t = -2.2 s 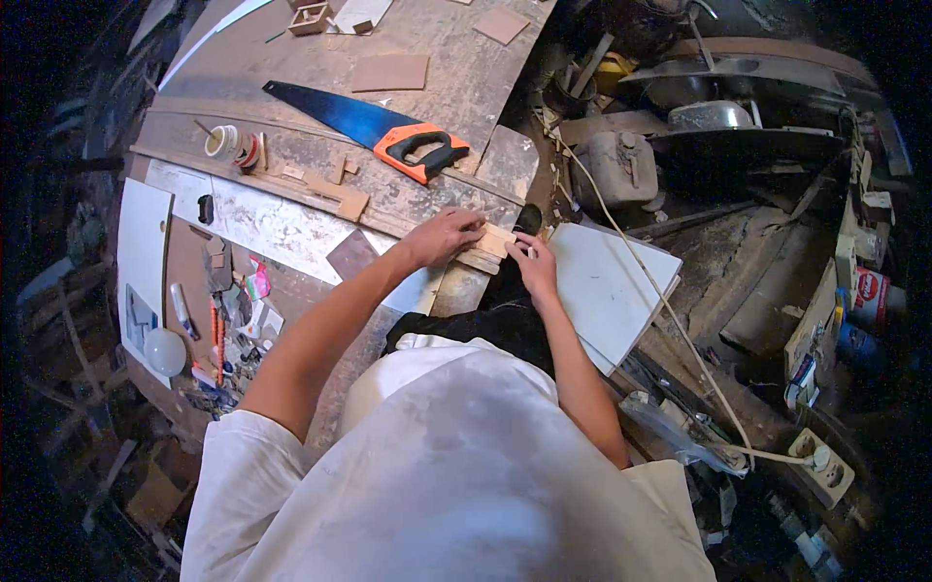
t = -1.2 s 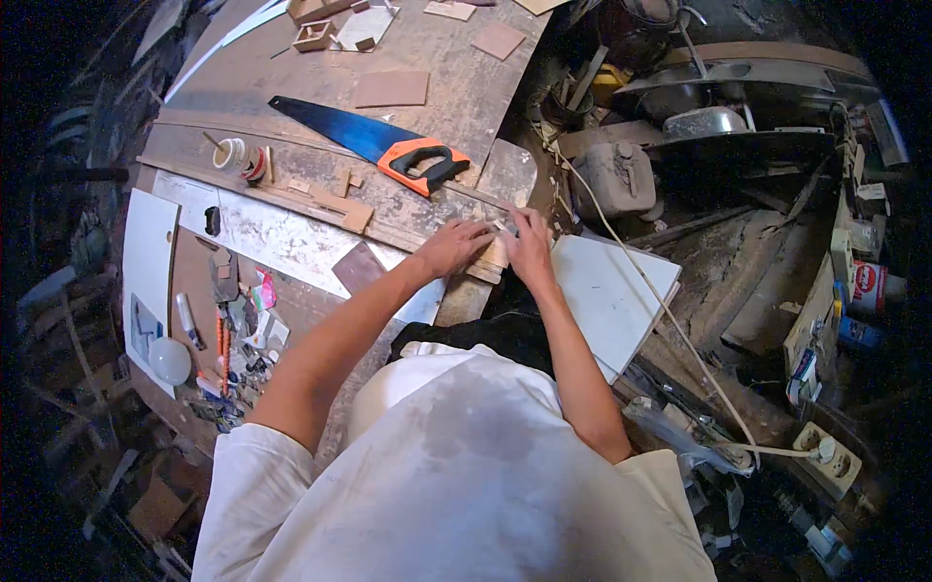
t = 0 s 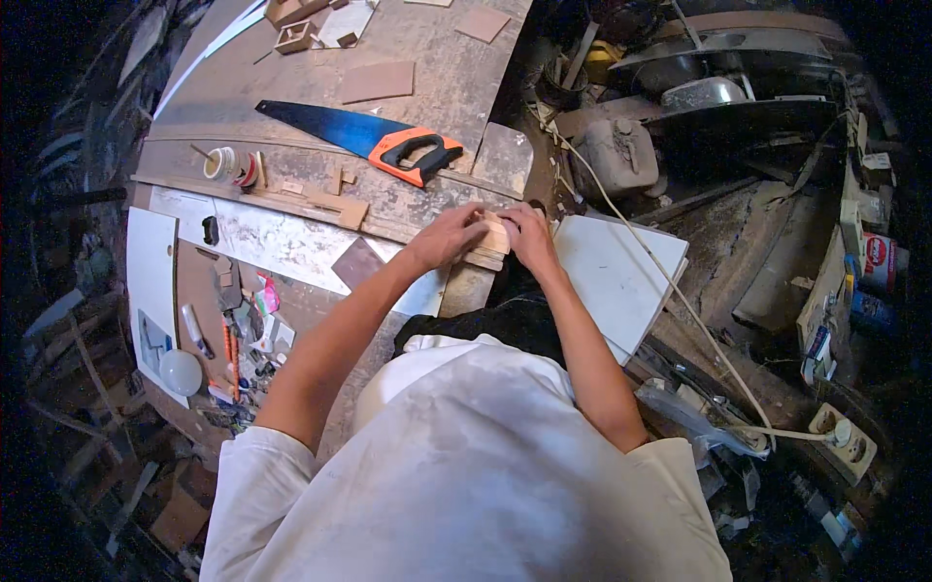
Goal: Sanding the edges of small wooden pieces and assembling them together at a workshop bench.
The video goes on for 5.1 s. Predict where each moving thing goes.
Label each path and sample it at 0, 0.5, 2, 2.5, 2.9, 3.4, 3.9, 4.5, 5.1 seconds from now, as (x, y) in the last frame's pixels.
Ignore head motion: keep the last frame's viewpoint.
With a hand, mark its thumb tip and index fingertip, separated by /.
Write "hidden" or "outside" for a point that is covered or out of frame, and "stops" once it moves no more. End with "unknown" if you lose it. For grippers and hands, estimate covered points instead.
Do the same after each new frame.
left hand: (476, 248)/(490, 224) (483, 223)/(477, 207) (478, 220)/(477, 206) (465, 224)/(487, 215) (471, 226)/(478, 221) (480, 230)/(498, 217) (450, 229)/(453, 213) (480, 237)/(470, 230) (481, 227)/(473, 229)
right hand: (505, 221)/(501, 212) (505, 225)/(502, 215) (519, 224)/(515, 218) (536, 237)/(513, 221) (535, 228)/(512, 218) (520, 227)/(520, 220) (517, 231)/(516, 224) stops

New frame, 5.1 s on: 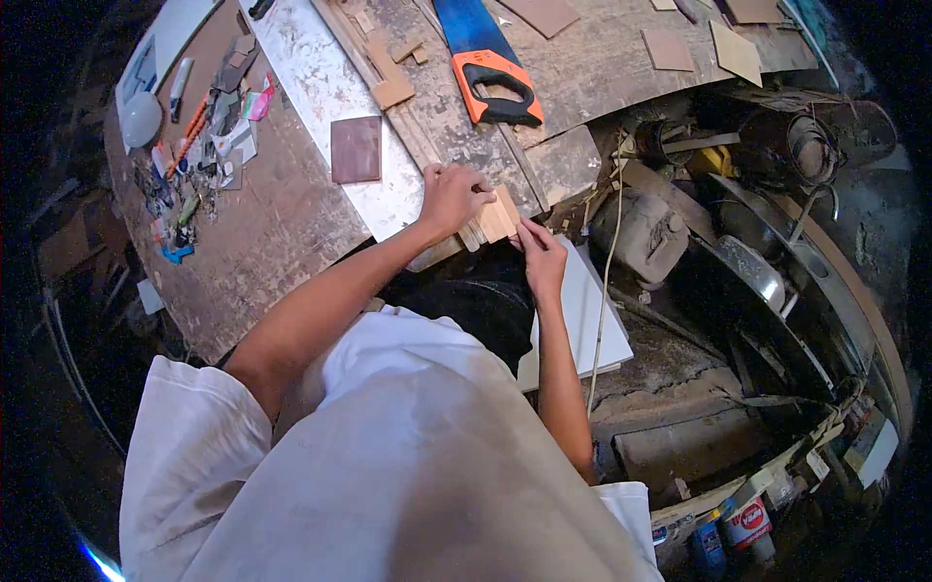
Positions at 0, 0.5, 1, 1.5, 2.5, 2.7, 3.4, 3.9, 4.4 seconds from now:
left hand: (491, 198)/(484, 193) (491, 197)/(486, 191) (494, 197)/(488, 190) (457, 167)/(473, 155) (475, 141)/(498, 142) (480, 164)/(497, 163) (482, 209)/(473, 191) (490, 205)/(481, 196) (488, 205)/(479, 198)

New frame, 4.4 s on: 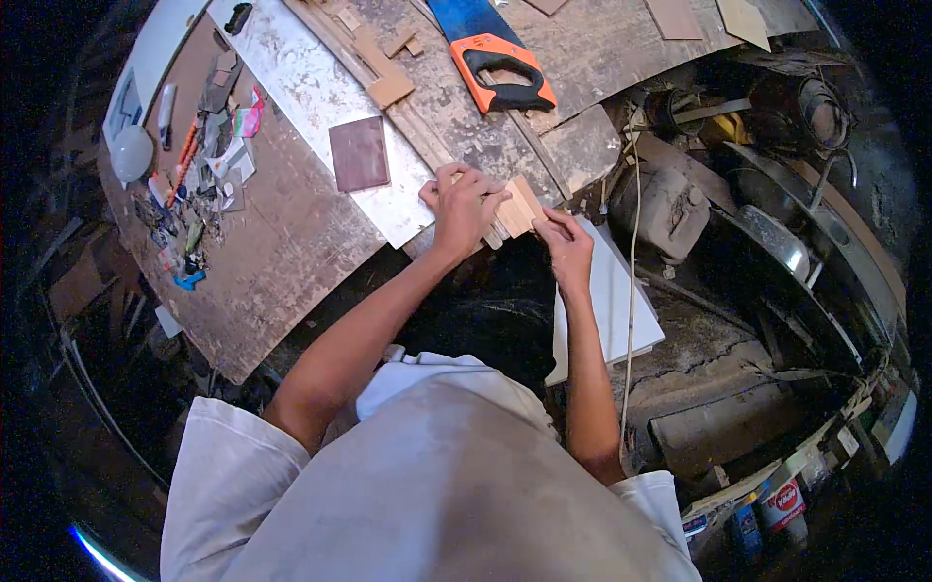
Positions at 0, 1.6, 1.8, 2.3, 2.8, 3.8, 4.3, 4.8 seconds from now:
brown square sanding block: (358, 153) (358, 153) (358, 153) (358, 153) (358, 153) (368, 115) (570, 327) (489, 293)
left hand: (507, 198)/(497, 191) (499, 197)/(501, 179) (486, 174)/(485, 157) (513, 222)/(536, 200) (515, 210)/(530, 199) (519, 205)/(537, 188) stops
right hand: (538, 222)/(544, 209) (536, 223)/(543, 209) (534, 221)/(542, 208) (535, 222)/(542, 210) (542, 219)/(547, 210) (350, 146)/(373, 80) (600, 340)/(598, 318) (524, 300)/(506, 269)

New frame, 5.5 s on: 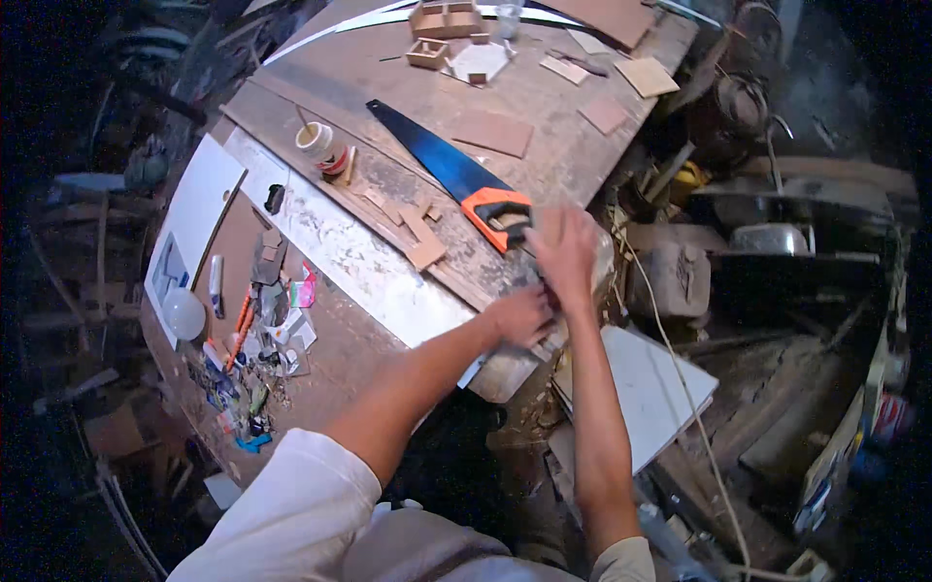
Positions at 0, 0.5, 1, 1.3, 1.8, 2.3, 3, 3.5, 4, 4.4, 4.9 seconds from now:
bunch of small wooden strips: hidden hidden (557, 345) (563, 336) (544, 312) hidden hidden (567, 322) (562, 329) (561, 328) (554, 321)
brown square sanding block: (550, 233) (488, 213) stops
thin pinkish plywood square: (603, 113) (603, 113) (596, 130) (610, 258) (570, 318) (556, 315) (557, 317) (563, 315) (552, 315) (550, 314) (545, 288)
left hand: (548, 332)/(559, 314) (548, 343)/(562, 321) (545, 353)/(562, 327) (549, 338)/(566, 315) (544, 285)/(557, 262) (557, 299)/(567, 274) (554, 307)/(568, 285) (579, 300)/(577, 290) (577, 301)/(559, 274) (564, 305)/(552, 274) (538, 254)/(540, 247)
right hand: (538, 229)/(574, 198) (504, 174)/(529, 149) (589, 152)/(611, 112) (590, 279)/(631, 246) (554, 342)/(585, 305) (539, 332)/(565, 292) (557, 328)/(601, 301) (550, 324)/(577, 307) (575, 314)/(573, 309) stops

